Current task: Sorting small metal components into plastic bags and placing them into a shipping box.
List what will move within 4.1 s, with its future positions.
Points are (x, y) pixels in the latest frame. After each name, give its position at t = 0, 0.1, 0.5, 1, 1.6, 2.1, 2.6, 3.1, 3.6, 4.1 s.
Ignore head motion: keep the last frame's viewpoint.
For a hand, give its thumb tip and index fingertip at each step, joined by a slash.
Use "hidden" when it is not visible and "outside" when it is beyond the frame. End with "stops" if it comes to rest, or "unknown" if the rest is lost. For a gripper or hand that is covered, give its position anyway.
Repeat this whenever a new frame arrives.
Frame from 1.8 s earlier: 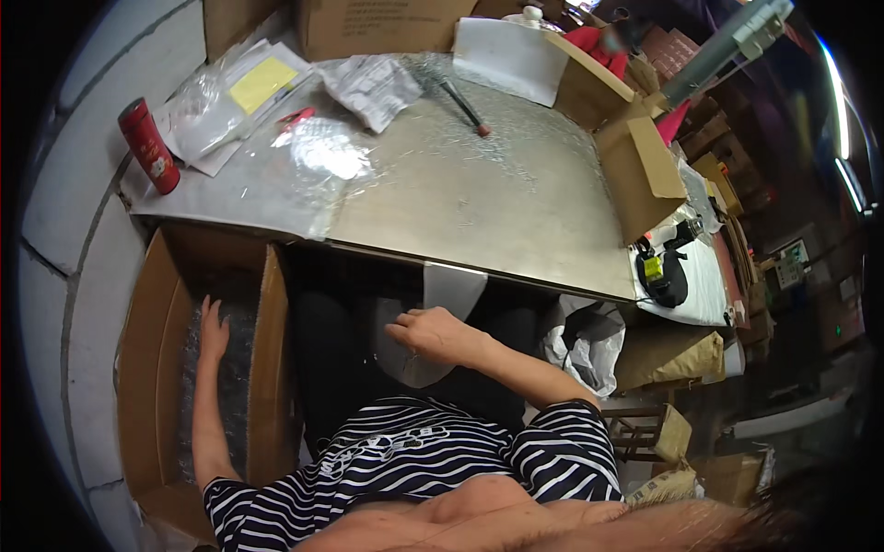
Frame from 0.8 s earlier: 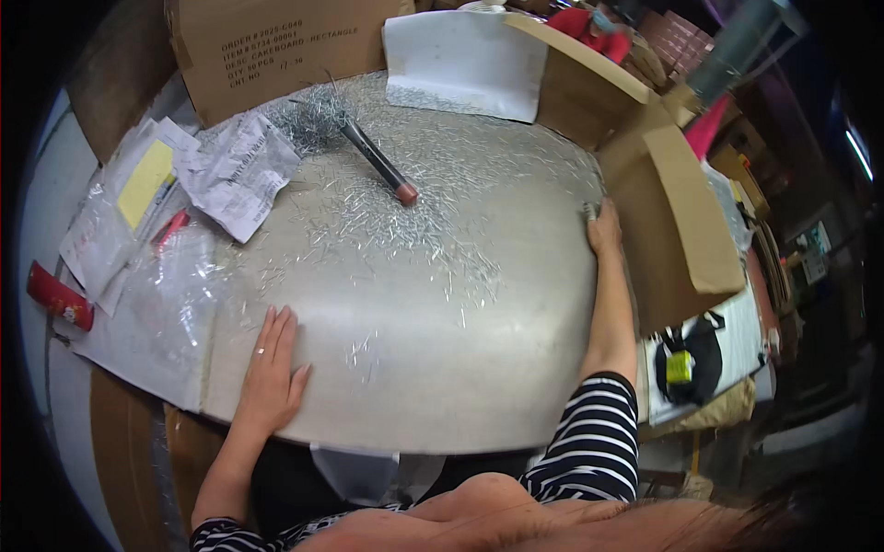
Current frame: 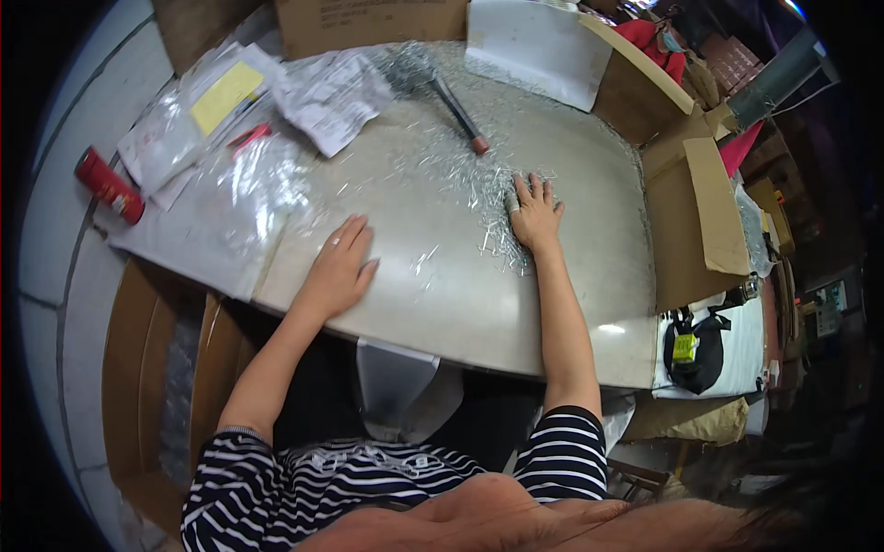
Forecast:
small clear plastic bag: hidden hidden hidden (318, 255) (383, 395) (389, 419) (384, 410) (382, 414) (386, 420) (378, 427)
pile of small metal pins: (497, 200) (484, 217) (459, 243) (466, 239) (465, 255) (465, 255) (471, 245) (510, 243) stops
left hand: (371, 264)/(368, 232) (370, 260)/(369, 234) (293, 283)/(298, 270) (343, 317)/(325, 280) (369, 373)/(371, 372) (374, 404)/(367, 397) (377, 387)/(377, 377) (345, 357)/(376, 392) (384, 429)/(396, 409) (371, 402)/(395, 411)
right hand: (507, 198)/(517, 176) (493, 207)/(504, 184) (476, 248)/(484, 216) (470, 272)/(487, 240) (390, 372)/(397, 348) (429, 401)/(427, 394) (474, 310)/(457, 280) (421, 392)/(417, 354) (406, 427)/(388, 404) (409, 416)/(407, 396)

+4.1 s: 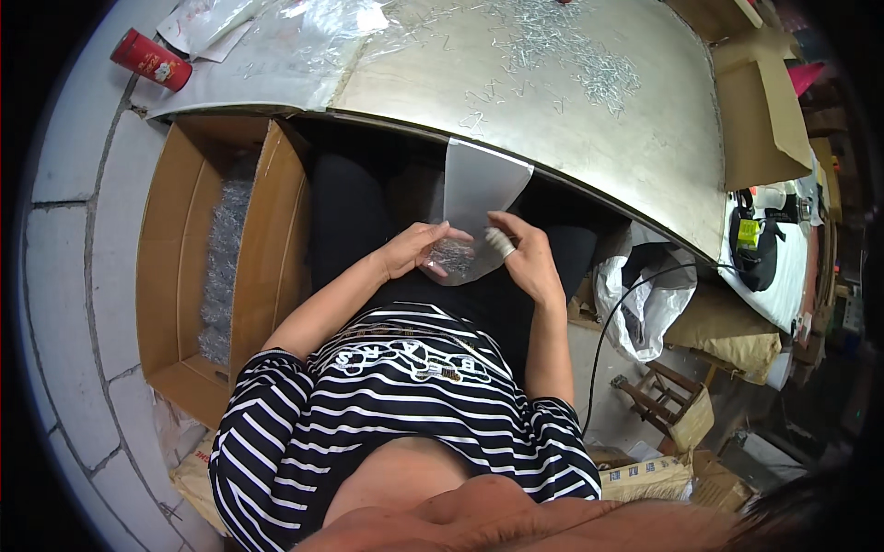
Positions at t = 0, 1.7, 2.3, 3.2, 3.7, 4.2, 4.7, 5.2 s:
small clear plastic bag: (452, 255) (716, 193) stops
small clear plastic bag: hidden (360, 30) (436, 121) (448, 261) (454, 231) (456, 241) (459, 247) (458, 248)
left hand: (448, 224)/(470, 240) (384, 70)/(368, 40) (418, 126)/(412, 131) (437, 254)/(428, 248) (452, 219)/(452, 201) (459, 209)/(474, 208) (441, 196)/(480, 230) (457, 260)/(470, 238)
right hand: (490, 238)/(488, 216) (475, 104)/(465, 76) (489, 142)/(503, 112) (469, 263)/(469, 257) (548, 87)/(535, 67) (537, 100)/(543, 75) (538, 185)/(534, 165) (490, 240)/(480, 212)

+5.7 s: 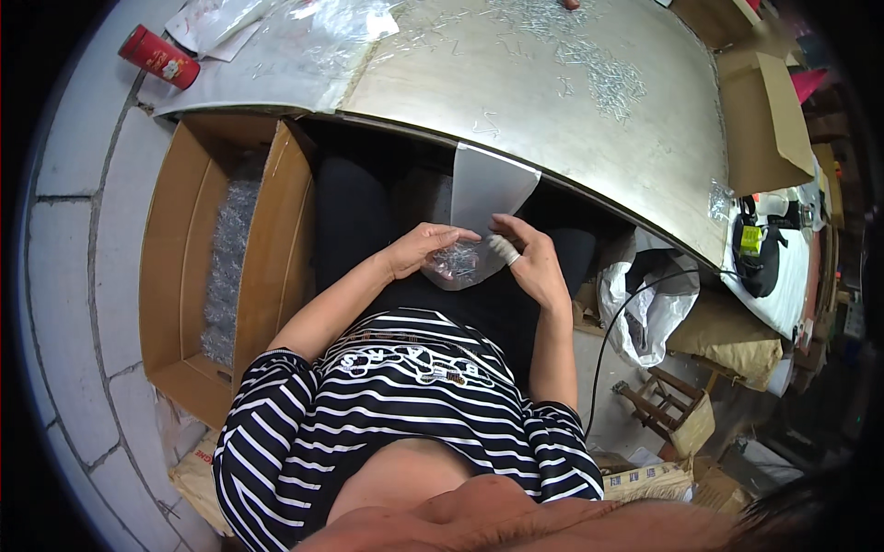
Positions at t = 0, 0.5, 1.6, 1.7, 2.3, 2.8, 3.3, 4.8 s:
small clear plastic bag: (454, 259) (512, 221) (713, 208) stops
small clear plastic bag: hidden hidden (364, 33) (385, 61) (468, 207) (468, 245) (470, 236) (461, 285)
pile of small metal pins: (610, 80) (610, 80) (615, 78) (615, 86) (585, 93) (585, 93) (598, 96) (626, 93)
left hand: (461, 234)/(479, 239) (486, 221)/(496, 216) (399, 79)/(371, 49) (417, 112)/(401, 72) (465, 175)/(465, 170) (458, 236)/(452, 220) (464, 220)/(461, 210) (468, 258)/(484, 268)
right hand: (498, 236)/(497, 218) (534, 217)/(536, 212) (571, 82)/(560, 54) (580, 99)/(573, 71) (483, 178)/(487, 149) (557, 197)/(551, 193) (562, 122)/(555, 100) (505, 246)/(499, 231)

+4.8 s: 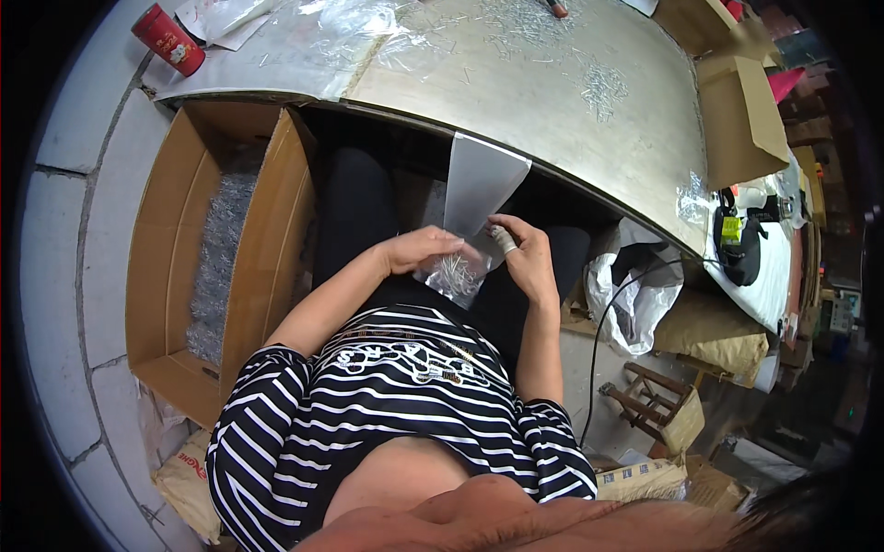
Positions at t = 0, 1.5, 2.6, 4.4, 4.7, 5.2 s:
small clear plastic bag: (454, 272) (474, 239) (686, 188) stops
small clear plastic bag: (405, 51) hidden (430, 77) (459, 229) (449, 237) (449, 246)
pile of small metal pins: (602, 91) (602, 91) (594, 75) hidden hidden hidden
left hand: (462, 244)/(476, 256) (459, 240)/(464, 233) (432, 134)/(430, 86) (460, 207)/(460, 204) (422, 192)/(450, 225) (455, 259)/(463, 241)
right hand: (497, 233)/(491, 219) (480, 232)/(479, 221) (584, 101)/(578, 79) (491, 129)/(489, 101) (504, 178)/(497, 153) (465, 245)/(451, 229)

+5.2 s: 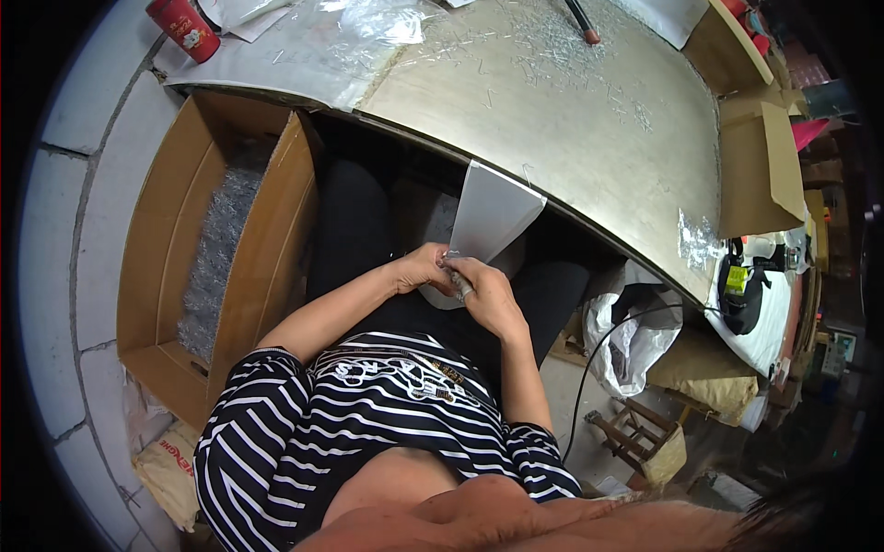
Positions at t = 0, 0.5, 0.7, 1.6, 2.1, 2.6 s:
small clear plastic bag: (453, 273) (464, 282) (486, 256) (694, 237) stops
small clear plastic bag: hidden hidden hidden (396, 27) (439, 106) (454, 247)
left hand: (457, 286)/(468, 267) (466, 247)/(482, 263) (458, 221)/(480, 229) (427, 79)/(413, 44) (419, 125)/(422, 125) (478, 205)/(475, 201)
right hand: (470, 275)/(457, 256) (482, 269)/(484, 256) (510, 251)/(511, 246) (589, 82)/(603, 68) (566, 130)/(573, 106) (474, 218)/(482, 218)

